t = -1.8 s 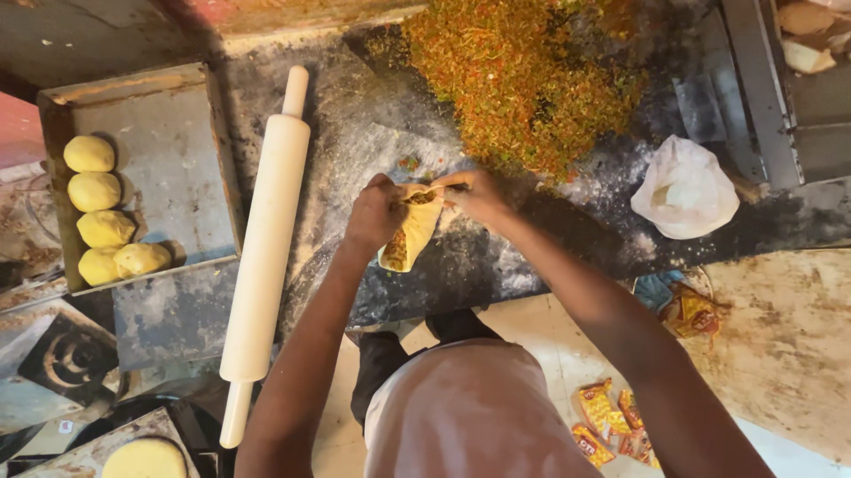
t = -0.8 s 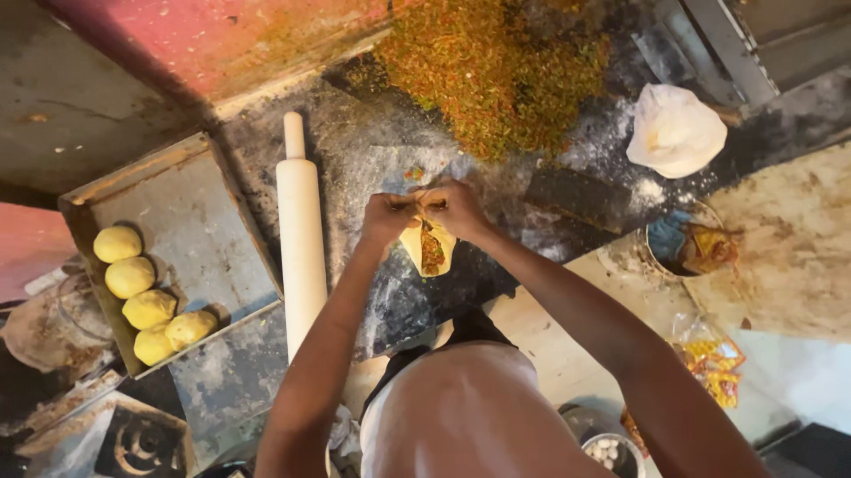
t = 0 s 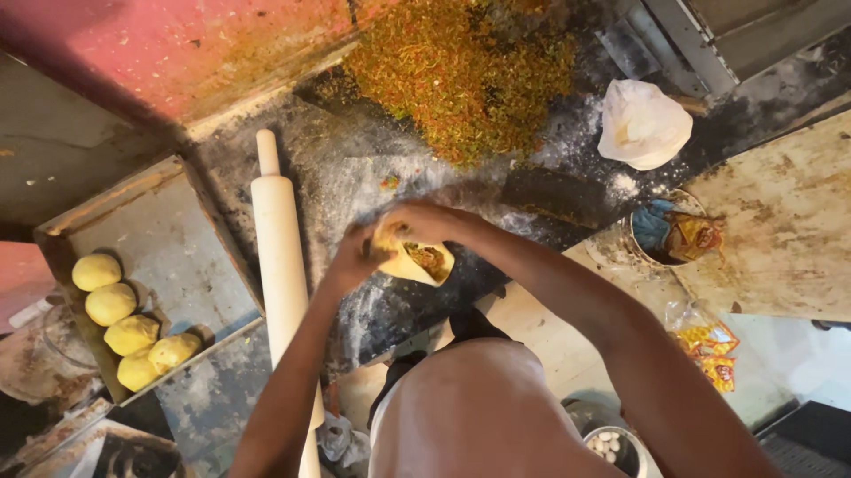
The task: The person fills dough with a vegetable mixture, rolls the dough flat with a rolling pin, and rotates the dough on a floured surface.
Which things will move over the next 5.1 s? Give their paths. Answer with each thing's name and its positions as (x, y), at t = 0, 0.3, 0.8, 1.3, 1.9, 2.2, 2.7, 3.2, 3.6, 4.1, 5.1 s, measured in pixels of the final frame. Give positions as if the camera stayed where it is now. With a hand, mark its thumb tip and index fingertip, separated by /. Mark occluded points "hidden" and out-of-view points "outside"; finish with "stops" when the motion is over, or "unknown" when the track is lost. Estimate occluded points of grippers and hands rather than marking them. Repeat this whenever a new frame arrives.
left hand: (394, 257)/(389, 231) (409, 271)/(385, 244) (408, 263)/(395, 232) (414, 266)/(400, 230) (416, 268)/(422, 237) (415, 267)/(424, 236) (417, 269)/(428, 239) (416, 270)/(425, 243) (415, 269)/(425, 240) (411, 261)/(417, 228) (378, 250)/(360, 218)
right hand: (395, 241)/(380, 242) (396, 227)/(394, 226) (436, 238)/(435, 229) (429, 240)/(417, 231) (446, 245)/(441, 235) (437, 273)/(424, 258) (434, 266)/(428, 259) (445, 270)/(449, 260) (431, 264)/(432, 253) (421, 259)/(421, 252) (412, 256)/(411, 251)

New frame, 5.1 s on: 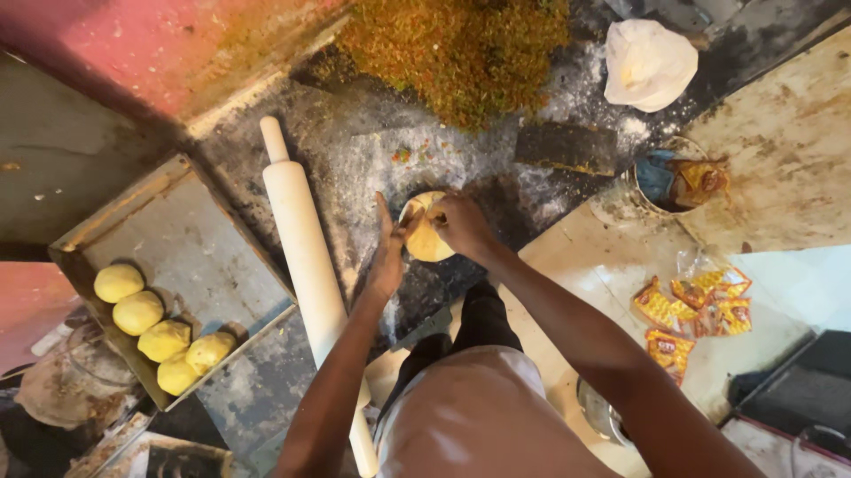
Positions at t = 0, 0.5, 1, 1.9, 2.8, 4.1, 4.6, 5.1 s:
stuffed yellow dough round: (428, 226) (428, 227) (406, 229) (354, 301) (381, 283) (409, 214) (406, 212) (412, 207)
left hand: (396, 224)/(372, 195) (416, 234)/(396, 191) (360, 225)/(373, 212) (358, 294)/(336, 277) (348, 292)/(357, 264) (344, 247)/(350, 230) (370, 255)/(371, 240) (386, 278)/(386, 253)
right hand: (430, 226)/(428, 221) (436, 214)/(433, 207) (430, 196)/(416, 200) (448, 125)/(443, 81) (610, 52)/(613, 42) (354, 198)/(349, 147) (398, 179)/(385, 169) (360, 168)/(349, 155)

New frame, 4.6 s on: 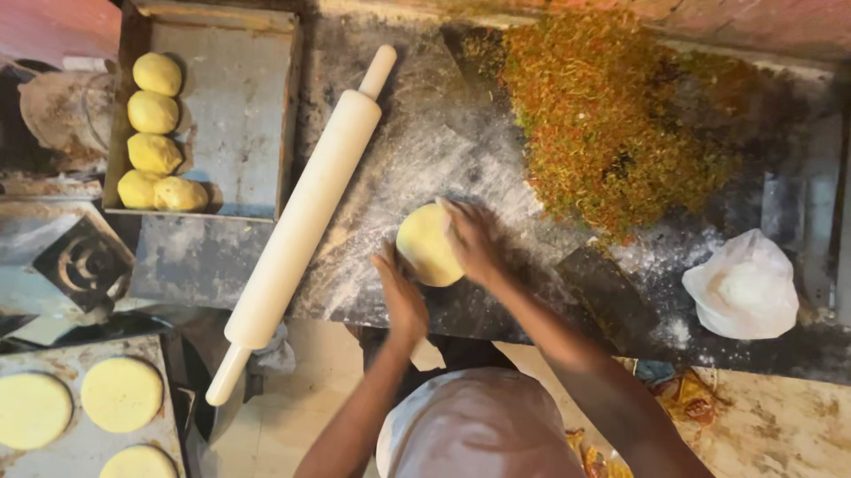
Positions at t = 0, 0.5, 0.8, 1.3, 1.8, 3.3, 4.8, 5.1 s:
stuffed yellow dough round: (433, 244) (441, 248) (438, 261) (448, 248) (437, 257) (442, 251) (453, 270) (458, 265)
left hand: (371, 260)/(386, 238) (365, 289)/(386, 259) (355, 267)/(384, 239) (354, 252)/(397, 239) (359, 215)/(398, 214) (366, 276)/(390, 258) (346, 257)/(388, 227) (337, 257)/(376, 226)
right hand: (452, 215)/(450, 194) (430, 181)/(432, 157) (449, 239)/(461, 204) (406, 226)/(430, 189) (468, 207)/(488, 164) (389, 238)/(390, 185) (421, 211)/(433, 159) (397, 238)/(402, 189)

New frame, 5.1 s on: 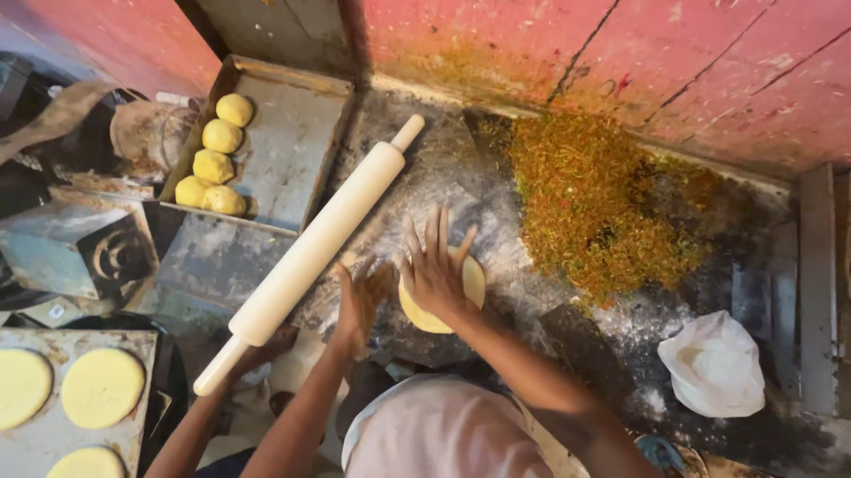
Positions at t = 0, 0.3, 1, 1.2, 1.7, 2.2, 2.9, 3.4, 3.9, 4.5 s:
stuffed yellow dough round: (441, 291) (437, 304) (441, 312) (435, 306) (443, 309) (440, 315) (444, 306) (444, 295) (359, 347) outside
left hand: (340, 266)/(378, 255) (347, 237)/(397, 237) (335, 303)/(379, 293) (383, 326)/(387, 302) (423, 374)/(423, 336) (422, 378)/(421, 341) (374, 370)/(351, 340) (365, 362)/(371, 348) (341, 360)/(351, 344) outside
right hand: (394, 258)/(407, 220) (401, 234)/(426, 197) (395, 281)/(404, 246) (396, 249)/(408, 213) (421, 299)/(423, 264) (418, 253)/(440, 216) (417, 238)/(442, 217) (458, 270)/(471, 257) (367, 327)/(363, 320) outside

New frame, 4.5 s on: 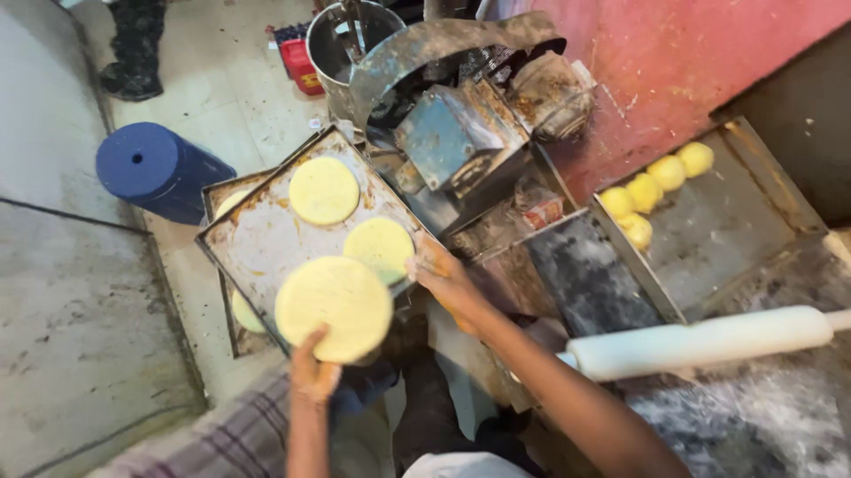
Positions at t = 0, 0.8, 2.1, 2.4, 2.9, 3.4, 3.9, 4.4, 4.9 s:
stuffed yellow dough round: (334, 309) (315, 303) hidden hidden hidden hidden hidden hidden hidden
yellow dough ball: (636, 232) (636, 232) outside outside outside outside outside outside outside
large white rolling pin: (698, 343) (698, 343) (698, 343) (728, 403) outside outside outside outside outside
left hand: (322, 331)/(320, 310) (314, 272)/(311, 268) outside (763, 435)/(768, 398) (729, 447)/(760, 416) outside (849, 473)/outside (724, 412)/(746, 373) (737, 423)/(764, 370)
right hand: (408, 272)/(418, 244) (529, 293)/(532, 275) outside outside outside outside outside outside outside

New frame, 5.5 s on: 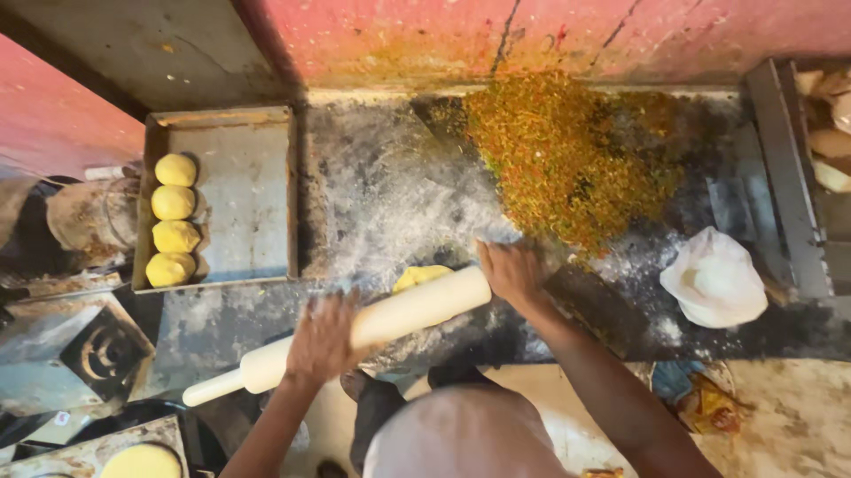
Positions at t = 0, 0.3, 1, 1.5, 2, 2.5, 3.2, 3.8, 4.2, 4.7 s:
yellow dough ball: (423, 283) (423, 283) (430, 272) (459, 255) (438, 290) (436, 295) (437, 276) (434, 304) (479, 211) (446, 282)
large white rolling pin: (366, 328) (365, 320) (329, 380) (241, 370) (288, 356) (326, 338) (365, 282) (372, 362) (339, 378) (281, 341)
left hand: (374, 338)/(355, 284) (368, 294)/(333, 242) (353, 357)/(351, 310) (331, 340)/(301, 315) (348, 326)/(312, 292) (358, 314)/(319, 275) (371, 281)/(329, 226) (372, 362)/(358, 313) (358, 370)/(352, 321) (326, 335)/(288, 310)
right hand: (475, 242)/(483, 251) (474, 226)/(485, 234) (453, 239)/(450, 234) (463, 221)/(460, 212) (421, 314)/(443, 264) (398, 319)/(402, 282) (483, 196)/(488, 201) (469, 326)/(452, 289) (506, 189)/(498, 181) (480, 255)/(473, 246)

